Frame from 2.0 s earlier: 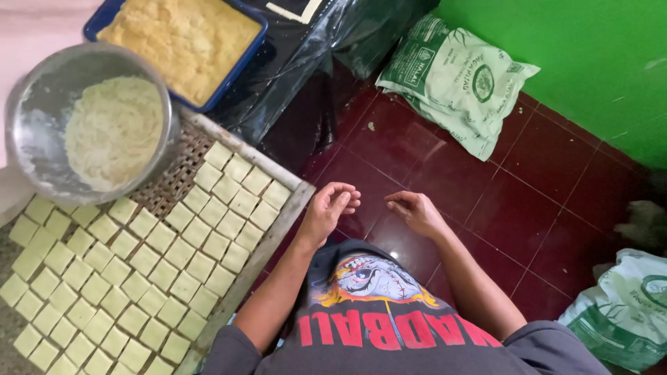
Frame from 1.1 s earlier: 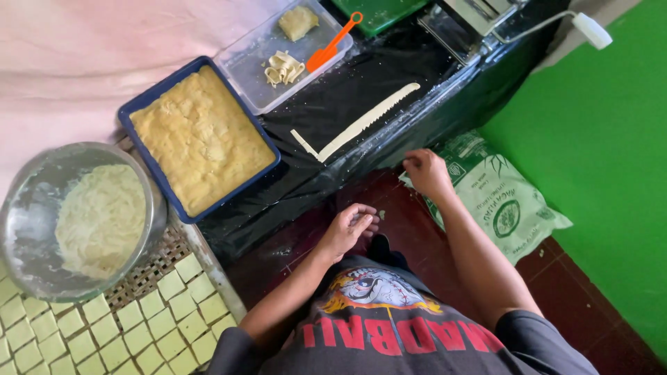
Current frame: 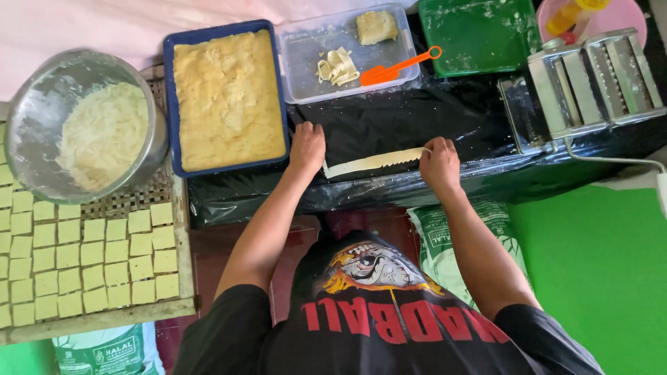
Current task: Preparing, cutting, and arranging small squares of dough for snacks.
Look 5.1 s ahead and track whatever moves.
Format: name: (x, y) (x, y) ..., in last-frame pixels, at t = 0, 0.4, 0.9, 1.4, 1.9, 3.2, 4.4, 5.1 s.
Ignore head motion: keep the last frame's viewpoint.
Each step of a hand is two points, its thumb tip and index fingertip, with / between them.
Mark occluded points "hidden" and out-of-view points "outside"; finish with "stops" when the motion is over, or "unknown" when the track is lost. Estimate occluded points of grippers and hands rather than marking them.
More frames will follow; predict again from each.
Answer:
long dough strip: (377, 160) (378, 166) (372, 169) (364, 171) (361, 171) (346, 175) hidden hidden
short dough strip: (324, 166) (329, 174) (340, 168) hidden hidden hidden hidden hidden
clump of pale dough scraps: (338, 67) (338, 67) (338, 67) (338, 67) (338, 67) (338, 67) (323, 88) (331, 89)
left hand: (316, 139)/(319, 132) (323, 153)/(323, 150) (327, 174)/(334, 168) (336, 181)/(338, 170) (334, 183)/(340, 178) (341, 172)/(342, 153) (303, 199)/(299, 182) (319, 185)/(316, 168)
right hand: (427, 150)/(429, 147) (418, 162)/(425, 153) (408, 166)/(411, 155) (388, 167)/(395, 154) (382, 171)/(385, 161) (346, 179)/(341, 162) (329, 86)/(329, 76) (334, 93)/(345, 69)

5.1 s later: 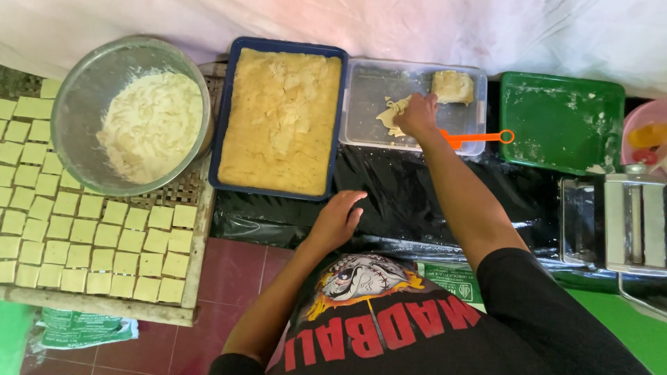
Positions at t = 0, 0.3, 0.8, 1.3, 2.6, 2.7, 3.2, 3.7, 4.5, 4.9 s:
clump of pale dough scraps: (394, 116) (395, 116) (395, 118) (392, 116) (388, 99) (406, 100) (447, 147) (463, 185) (451, 192) (451, 197)
left hand: (360, 211)/(363, 194) (378, 180)/(382, 152) (375, 177)/(383, 147) (375, 175)/(384, 147) (379, 181)/(388, 150) (378, 181)/(387, 148) (385, 181)/(392, 149) (434, 196)/(437, 170) (442, 208)/(441, 182) (445, 218)/(448, 183)
right hand: (395, 120)/(414, 100) (396, 119)/(411, 102) (399, 123)/(408, 102) (385, 124)/(397, 110) (391, 100)/(388, 96) (407, 84)/(399, 84) (445, 126)/(450, 126) (489, 156)/(467, 174) (478, 176)/(456, 167) (477, 175)/(455, 182)

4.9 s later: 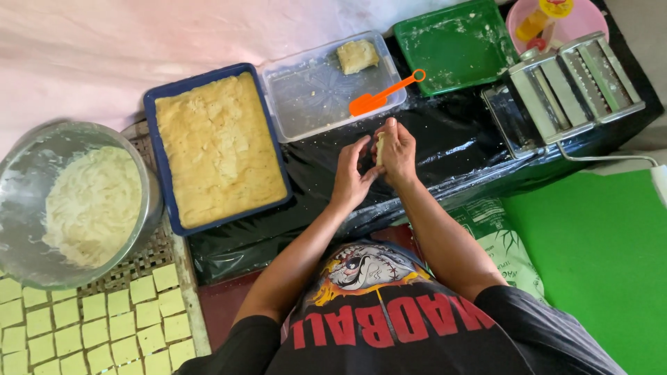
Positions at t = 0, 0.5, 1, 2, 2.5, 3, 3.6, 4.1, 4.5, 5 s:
clump of pale dough scraps: (380, 149) (390, 151) (377, 149) (379, 156) (383, 151) (384, 135) (372, 151) (374, 164) (366, 161) (373, 160)
left hand: (384, 170)/(368, 137) (389, 163)/(376, 138) (381, 151)/(374, 137) (380, 150)/(378, 146) (383, 146)/(381, 141) (383, 138)/(385, 132) (368, 150)/(367, 142) (360, 161)/(369, 153) (361, 164)/(365, 141) (367, 171)/(362, 148)
right hand: (391, 119)/(378, 134) (407, 120)/(391, 144) (395, 132)/(379, 144) (484, 103)/(489, 105) (492, 100)/(494, 103) (391, 149)/(389, 141) (368, 162)/(376, 139) (372, 163)/(374, 157) (373, 158)/(366, 147) (371, 158)/(372, 150)

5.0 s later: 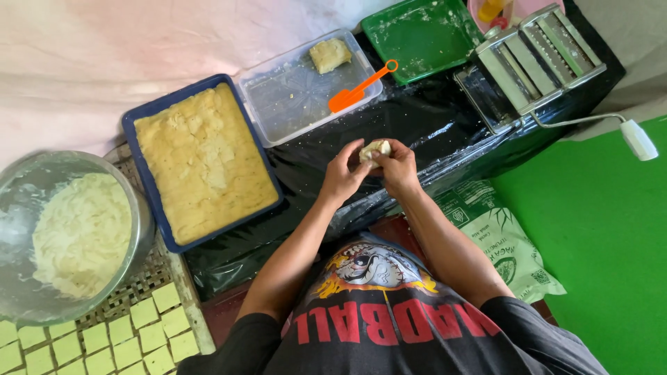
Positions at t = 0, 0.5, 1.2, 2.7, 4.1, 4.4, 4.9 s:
clump of pale dough scraps: (374, 152) (364, 155) (376, 157) (369, 156) (366, 170) (373, 156) (365, 164)
left hand: (370, 163)/(362, 141) (358, 152)/(356, 147) (380, 149)/(371, 143) (353, 123)/(361, 141) (369, 128)/(369, 139) (361, 132)/(362, 145) (367, 131)/(360, 146)
right hand: (372, 150)/(371, 142) (364, 164)/(364, 144) (389, 120)/(379, 145) (397, 122)/(380, 145) (376, 123)/(369, 139) (399, 114)/(383, 143) (374, 120)/(367, 142)

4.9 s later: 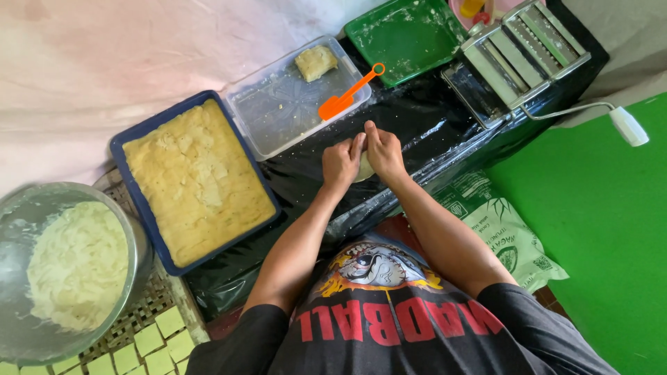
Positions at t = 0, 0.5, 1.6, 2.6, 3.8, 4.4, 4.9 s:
clump of pale dough scraps: (364, 168) (358, 167) (349, 185) (433, 186) (441, 118) (517, 59) (508, 69)
pasta machine crank with white grip: (624, 123) (624, 123) (624, 123) (624, 123) (624, 123) (615, 132) (598, 141)
left hand: (363, 135)/(357, 150) (335, 133)/(346, 155) (344, 148)/(337, 165) (443, 199)/(435, 179) (443, 116)/(440, 106) (509, 52)/(522, 50) (509, 62)/(513, 66)
right hand: (369, 123)/(364, 145) (386, 122)/(376, 153) (344, 174)/(349, 174) (437, 185)/(439, 172) (446, 115)/(449, 116) (602, 135)/(629, 114) (597, 132)/(603, 134)

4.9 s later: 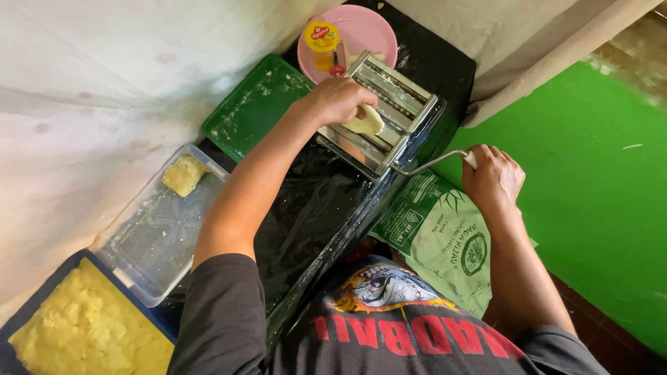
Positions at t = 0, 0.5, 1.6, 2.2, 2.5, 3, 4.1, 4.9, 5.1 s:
clump of pale dough scraps: (365, 120) (377, 114) (370, 127) (352, 142) (344, 153) (339, 156) (341, 165) (351, 180) (349, 180)
pasta machine crank with white grip: (471, 159) (431, 177) (468, 156) (407, 228) (457, 201) (434, 167) (483, 176) (489, 157) (485, 150)
left hand: (362, 114)/(369, 115) (351, 113)/(384, 96) (338, 149)/(340, 134) (332, 151)/(335, 149) (328, 160)/(332, 157) (320, 169)/(322, 164) (315, 181)/(304, 172) (355, 148)/(354, 135) (353, 146)/(356, 136)
right hand: (464, 156)/(470, 155) (426, 176)/(436, 179) (455, 154)/(469, 158) (396, 233)/(411, 236) (438, 205)/(455, 199) (425, 165)/(435, 170) (460, 181)/(478, 172) (469, 161)/(486, 157) (466, 154)/(484, 153)

